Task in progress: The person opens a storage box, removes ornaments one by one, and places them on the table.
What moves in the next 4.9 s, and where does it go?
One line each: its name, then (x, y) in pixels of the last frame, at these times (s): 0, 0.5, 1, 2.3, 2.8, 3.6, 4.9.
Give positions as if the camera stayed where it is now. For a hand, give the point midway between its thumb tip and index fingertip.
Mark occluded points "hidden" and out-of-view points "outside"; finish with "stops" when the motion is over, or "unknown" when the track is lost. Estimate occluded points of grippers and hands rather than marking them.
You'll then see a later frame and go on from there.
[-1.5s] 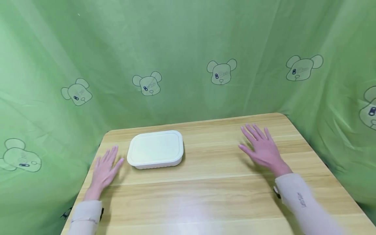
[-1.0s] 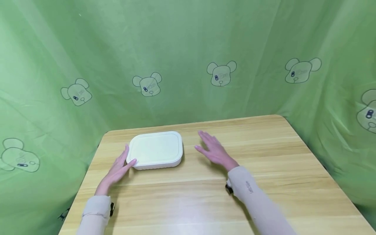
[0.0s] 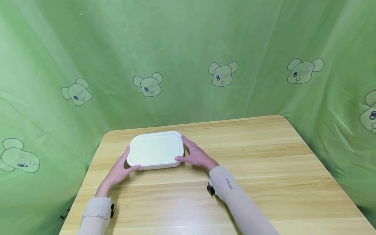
white plastic box lid: (155, 148) (155, 146) (154, 144) (152, 159) (152, 174) (152, 189) (155, 191)
left hand: (144, 154) (143, 153) (141, 152) (136, 157) (135, 168) (137, 179) (141, 181)

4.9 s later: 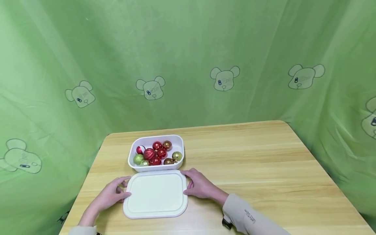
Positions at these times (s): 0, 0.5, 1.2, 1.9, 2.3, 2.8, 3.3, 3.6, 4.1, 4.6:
shiny gold ball ornament: (177, 157) (177, 157) (177, 157) (177, 157) (177, 157) (177, 155) (176, 156) (176, 154) (176, 150) (177, 146)
left hand: (141, 184) (141, 184) (139, 157) (145, 156) stops
right hand: (192, 181) (192, 181) (189, 162) (183, 151) (184, 151) (183, 154) (183, 154) (183, 153) (184, 147) (185, 144)

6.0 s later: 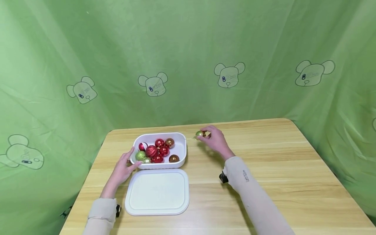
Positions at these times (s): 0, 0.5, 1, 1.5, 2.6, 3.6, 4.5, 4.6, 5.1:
shiny gold ball ornament: (200, 136) (203, 138) (201, 142) (200, 143) stops
right hand: (208, 134) (210, 136) (209, 139) (207, 140) (203, 136) (182, 154) (182, 157) (182, 156) (184, 151)

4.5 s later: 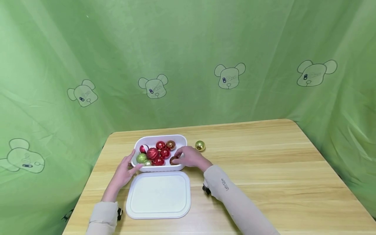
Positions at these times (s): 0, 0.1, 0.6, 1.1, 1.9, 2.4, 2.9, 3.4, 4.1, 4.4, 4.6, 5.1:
shiny bronze ball ornament: (175, 161) (175, 160) (176, 155) (178, 151) (186, 145) (192, 143) (198, 142) (205, 141) (212, 143) (212, 144) stops
right hand: (183, 159) (183, 158) (185, 153) (188, 149) (195, 142) (201, 141) (207, 139) (213, 139) (220, 140) (221, 142) stops

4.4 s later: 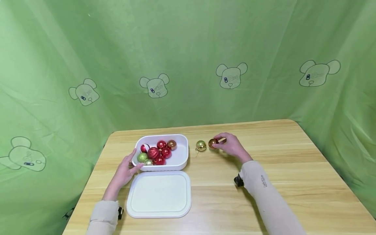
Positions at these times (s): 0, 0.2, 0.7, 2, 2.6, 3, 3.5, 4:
right hand: (222, 142) (222, 142) (221, 144) (221, 138) (195, 141) (180, 146) (176, 149) (174, 154)

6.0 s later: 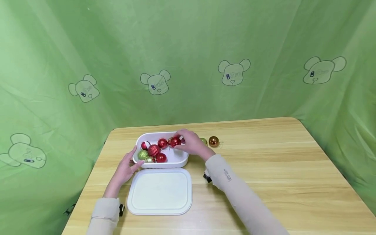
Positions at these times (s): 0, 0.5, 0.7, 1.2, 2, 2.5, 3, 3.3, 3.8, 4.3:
shiny red ball ornament: (175, 142) (185, 141) (190, 140) (204, 138) (223, 139) (226, 140) stops
right hand: (184, 142) (193, 141) (198, 139) (213, 138) (232, 138) (234, 140) stops

